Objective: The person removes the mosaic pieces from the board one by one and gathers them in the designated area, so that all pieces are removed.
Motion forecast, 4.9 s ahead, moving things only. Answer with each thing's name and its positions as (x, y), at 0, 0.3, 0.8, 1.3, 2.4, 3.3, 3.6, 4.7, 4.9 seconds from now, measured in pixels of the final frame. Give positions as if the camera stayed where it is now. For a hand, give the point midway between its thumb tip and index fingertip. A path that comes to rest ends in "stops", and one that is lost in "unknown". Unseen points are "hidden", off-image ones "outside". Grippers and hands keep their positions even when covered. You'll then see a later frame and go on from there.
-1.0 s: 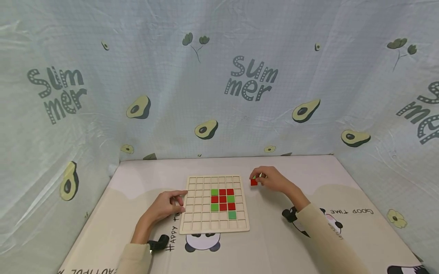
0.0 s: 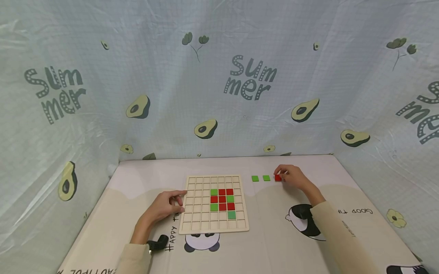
right hand: (276, 175) (276, 175) (275, 176) (275, 176) (274, 178) (271, 176) (263, 175) (222, 184) (219, 185)

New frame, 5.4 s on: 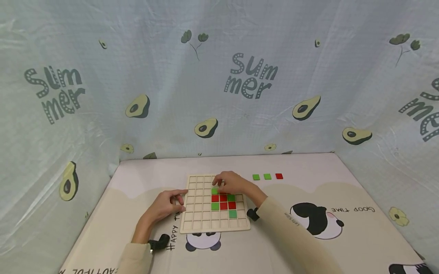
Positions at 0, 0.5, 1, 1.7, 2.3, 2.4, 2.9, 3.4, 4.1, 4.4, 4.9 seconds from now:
green square mosaic tile: (215, 191) (215, 191) (215, 191) (215, 191) (214, 192) (214, 192) (215, 190) (228, 185) (257, 178) (268, 178) (283, 176)
right hand: (213, 189) (212, 190) (212, 190) (212, 189) (210, 189) (210, 189) (212, 186) (223, 182) (255, 176) (266, 175) (280, 173)

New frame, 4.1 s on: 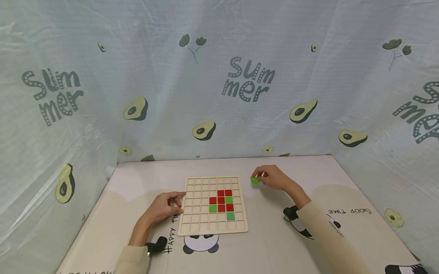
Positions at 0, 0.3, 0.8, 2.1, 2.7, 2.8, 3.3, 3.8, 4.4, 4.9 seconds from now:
green square mosaic tile: (254, 180) (266, 180) (281, 178) (288, 178) stops
right hand: (253, 178) (264, 177) (278, 175) (285, 175) (285, 177) (285, 177) (285, 178) (284, 177) (266, 177) (243, 185)

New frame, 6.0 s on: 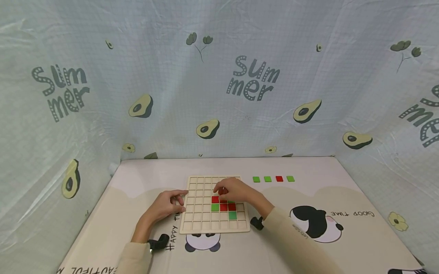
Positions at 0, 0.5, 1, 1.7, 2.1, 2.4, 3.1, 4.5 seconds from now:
red square mosaic tile: (215, 199) (215, 199) (215, 199) (214, 200) (214, 200) (214, 200) (215, 199) (252, 188)
right hand: (213, 196) (212, 199) (211, 199) (211, 200) (210, 200) (211, 199) (211, 197) (249, 184)

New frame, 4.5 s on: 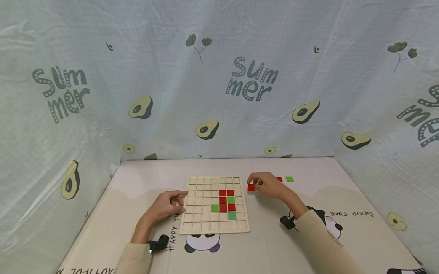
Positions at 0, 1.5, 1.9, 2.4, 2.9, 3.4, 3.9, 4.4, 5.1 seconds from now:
right hand: (249, 185) (256, 187) (255, 189) (255, 190) (255, 190) (255, 187) (246, 183) (228, 188) (213, 201)

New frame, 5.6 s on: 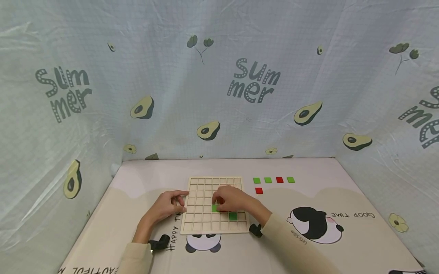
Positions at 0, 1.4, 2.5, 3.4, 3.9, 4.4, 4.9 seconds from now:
green square mosaic tile: (215, 209) (215, 208) (218, 205) (239, 194) (254, 190) (266, 189) (272, 189)
right hand: (211, 207) (212, 207) (213, 203) (235, 192) (250, 187) (262, 186) (269, 185)

